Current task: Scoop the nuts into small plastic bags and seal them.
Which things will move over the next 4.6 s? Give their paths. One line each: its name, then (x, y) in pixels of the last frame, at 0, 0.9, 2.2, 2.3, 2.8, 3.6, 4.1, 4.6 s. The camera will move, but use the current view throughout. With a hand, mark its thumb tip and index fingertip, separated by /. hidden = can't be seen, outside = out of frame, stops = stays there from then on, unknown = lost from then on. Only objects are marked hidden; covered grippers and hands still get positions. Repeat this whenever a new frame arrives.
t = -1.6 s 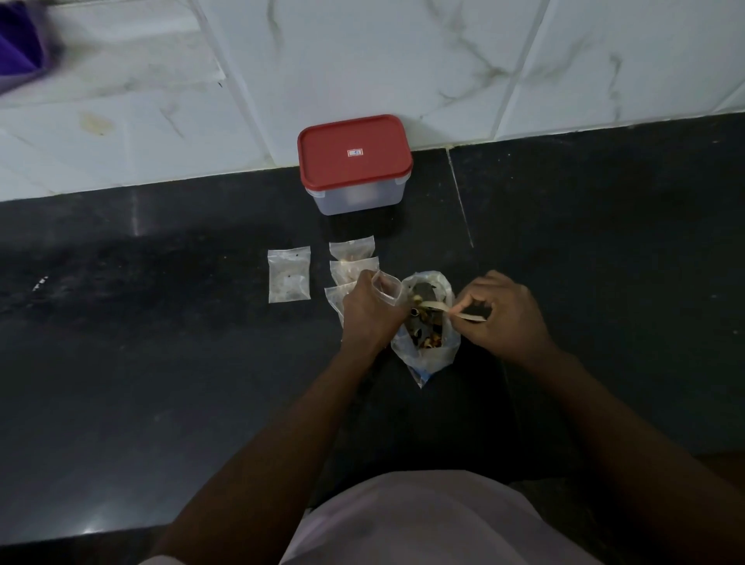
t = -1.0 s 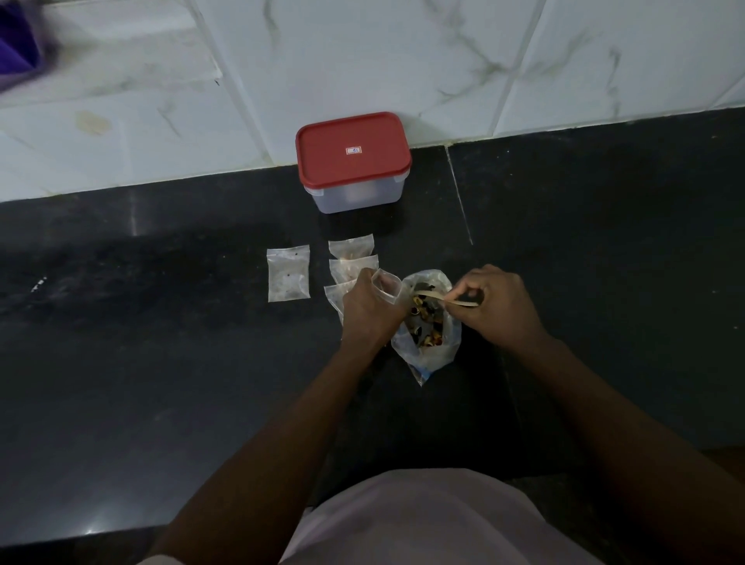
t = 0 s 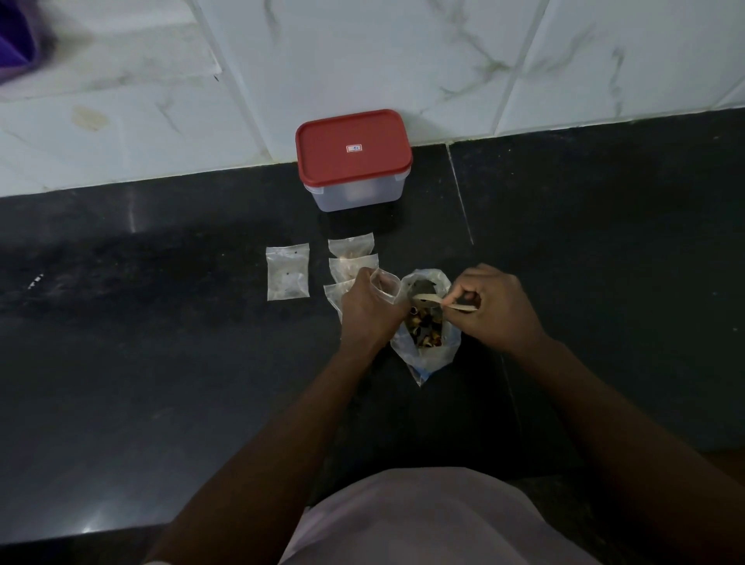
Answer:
small wooden spoon: (446, 303) (457, 299) (444, 332) (444, 332) (447, 321) (461, 295) (414, 315) (411, 330)
small clear zip bag: (388, 289) (382, 290) (381, 334) (381, 335) (381, 335) (381, 325) (380, 332) (377, 334)
left hand: (414, 289)/(388, 283) (408, 294)/(383, 281) (404, 332)/(401, 328) (404, 335)/(402, 330) (405, 338)/(402, 329) (402, 337)/(386, 306) (402, 335)/(392, 322) (401, 335)/(387, 323)
right hand: (443, 313)/(447, 308) (455, 308)/(461, 302) (442, 330)/(446, 328) (443, 330)/(446, 327) (452, 326)/(450, 322) (463, 295)/(462, 293) (415, 312)/(416, 306) (414, 340)/(409, 318)

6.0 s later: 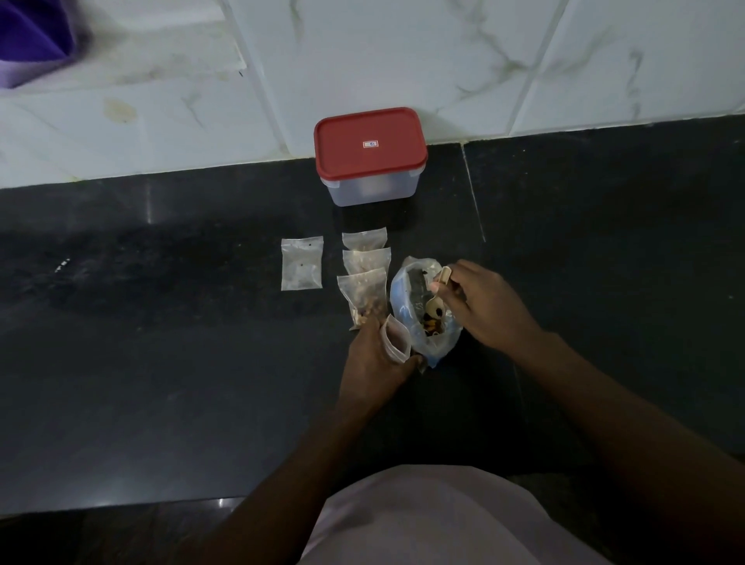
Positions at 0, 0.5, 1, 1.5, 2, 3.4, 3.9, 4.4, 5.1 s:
small wooden spoon: (439, 291) (444, 300) (451, 306) (466, 292) (407, 320) (454, 294) (439, 298) (405, 306) (405, 306)
small clear zip bag: (396, 341) (396, 340) (391, 341) (384, 339) (387, 329) (372, 325) (381, 315) (372, 308) (355, 322)
left hand: (424, 359)/(397, 322) (421, 351)/(401, 326) (421, 351)/(402, 323) (409, 346)/(395, 325) (412, 334)/(401, 315) (410, 337)/(384, 308) (413, 331)/(381, 297) (405, 324)/(373, 285) (352, 300)/(361, 306)
right hand: (434, 284)/(439, 287) (442, 289)/(444, 299) (455, 285)/(450, 303) (483, 271)/(470, 280) (428, 293)/(424, 288) (476, 282)/(473, 278) (450, 286)/(457, 265) (395, 309)/(394, 301) (383, 302)/(383, 301)

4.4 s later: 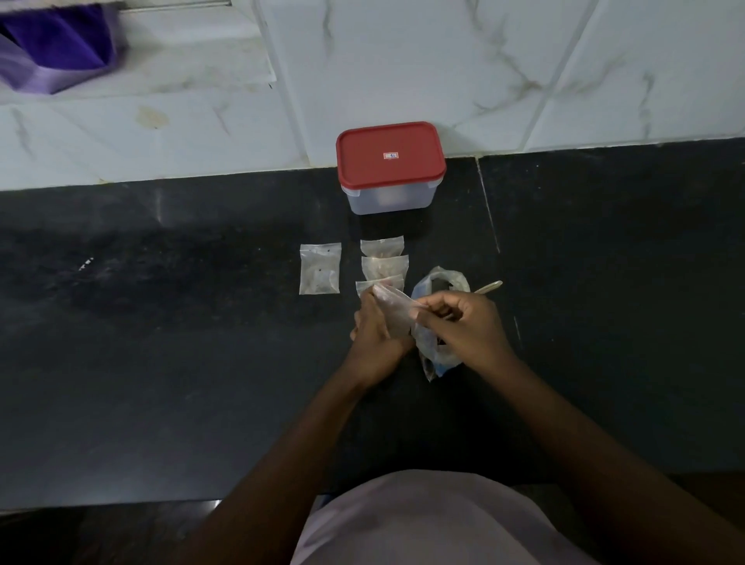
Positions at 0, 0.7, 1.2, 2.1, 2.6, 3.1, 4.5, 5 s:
small clear zip bag: (395, 311) (379, 325) (393, 319) (372, 335) (386, 331) (381, 317) stops
small clear zip bag: (320, 269) (320, 269) (320, 269) (320, 269) (320, 269) (320, 269) (363, 265) (414, 294)
left hand: (425, 329)/(392, 290) (372, 304)/(380, 310) (388, 309)/(391, 301) (360, 316)/(371, 321) (377, 311)/(381, 317) (368, 297)/(365, 288) (362, 292)/(348, 238) (444, 324)/(422, 258)
right hand: (414, 314)/(413, 306) (403, 307)/(403, 306) (414, 306)/(411, 307) (387, 309)/(383, 309) (404, 307)/(399, 306) (398, 290)/(394, 284) (393, 238)/(388, 236) (425, 294)/(420, 271)

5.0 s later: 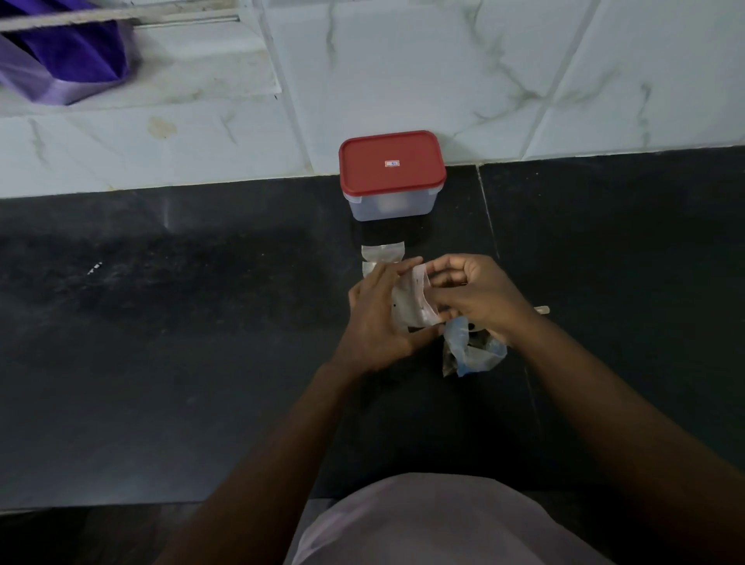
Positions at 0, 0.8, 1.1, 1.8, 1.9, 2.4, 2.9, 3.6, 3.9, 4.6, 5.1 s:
small wooden spoon: (539, 310) (539, 310) (539, 310) (499, 317) (501, 314) (496, 312) (497, 311) (481, 324) (487, 308) (490, 311) (510, 285)
small clear zip bag: (413, 298) (454, 313) (451, 315) (453, 313) (449, 319) (443, 337) (446, 337) (435, 337) stops
left hand: (443, 328)/(421, 262) (473, 329)/(462, 288) (469, 325)/(459, 299) (469, 330)/(446, 301) (470, 336)/(444, 308) (463, 344)/(440, 324) (463, 348)/(441, 324) (452, 350)/(434, 325) (453, 350)/(436, 324) (453, 346)/(436, 323) (462, 342)/(437, 320)
right hand: (424, 298)/(419, 275) (452, 311)/(459, 317) (449, 317)/(448, 320) (522, 314)/(522, 308) (524, 309)/(520, 302) (512, 307)/(505, 304) (510, 301)/(496, 301) (493, 320)/(477, 323) (504, 304)/(488, 305) (504, 306)/(488, 307) (517, 271)/(517, 279)

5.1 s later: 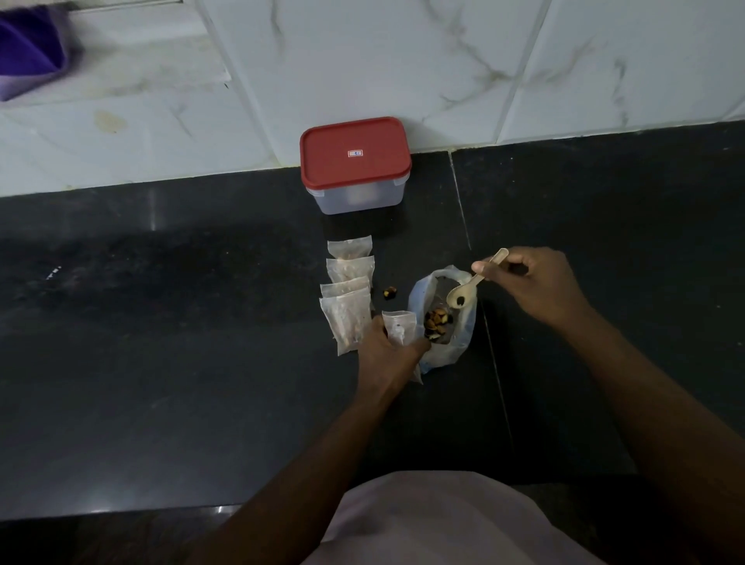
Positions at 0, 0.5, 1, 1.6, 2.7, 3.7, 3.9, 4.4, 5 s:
small wooden spoon: (477, 278) (475, 305) (464, 316) (463, 315) (453, 294) (447, 313) (441, 318) (468, 296) (467, 307)
right hand: (478, 265)/(481, 273) (481, 297)/(481, 296) (470, 301)/(467, 320) (469, 298)/(463, 314) (468, 274)/(455, 288) (456, 320)/(446, 304) (451, 328)/(439, 311) (479, 296)/(473, 285) (473, 306)/(466, 303)

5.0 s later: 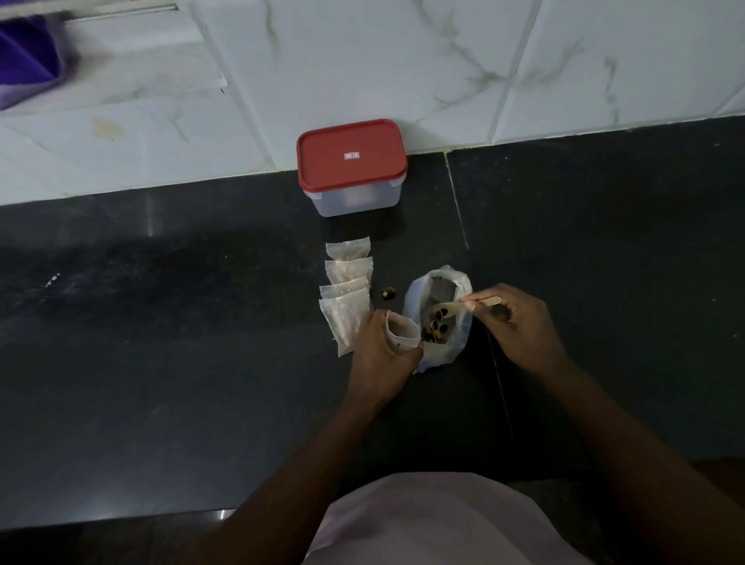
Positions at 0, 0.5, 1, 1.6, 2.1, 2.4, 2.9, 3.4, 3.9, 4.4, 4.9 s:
small wooden spoon: (466, 305) (468, 320) (466, 318) (476, 307) (440, 314) (436, 330) (484, 295) (477, 306) (469, 322) (471, 333) (469, 334)
small clear zip bag: (403, 335) (407, 348) (409, 350) (399, 341) (406, 336) (404, 336) (402, 334) (398, 347) (399, 348) (397, 355) (396, 357)
left hand: (422, 344)/(407, 324) (423, 346)/(399, 333) (424, 347)/(406, 334) (423, 342)/(403, 324) (425, 346)/(414, 323) (417, 348)/(413, 328) (424, 339)/(411, 327) (419, 357)/(405, 340) (419, 358)/(408, 342) (414, 359)/(404, 343) (414, 356)/(402, 346)
right hand: (471, 304)/(465, 301) (472, 312)/(467, 312) (472, 309)/(465, 313) (492, 299)/(482, 303) (450, 308)/(443, 304) (444, 343)/(433, 328) (503, 291)/(494, 287) (485, 309)/(477, 299) (477, 322)/(467, 315) (478, 325)/(469, 327) (472, 322)/(463, 330)

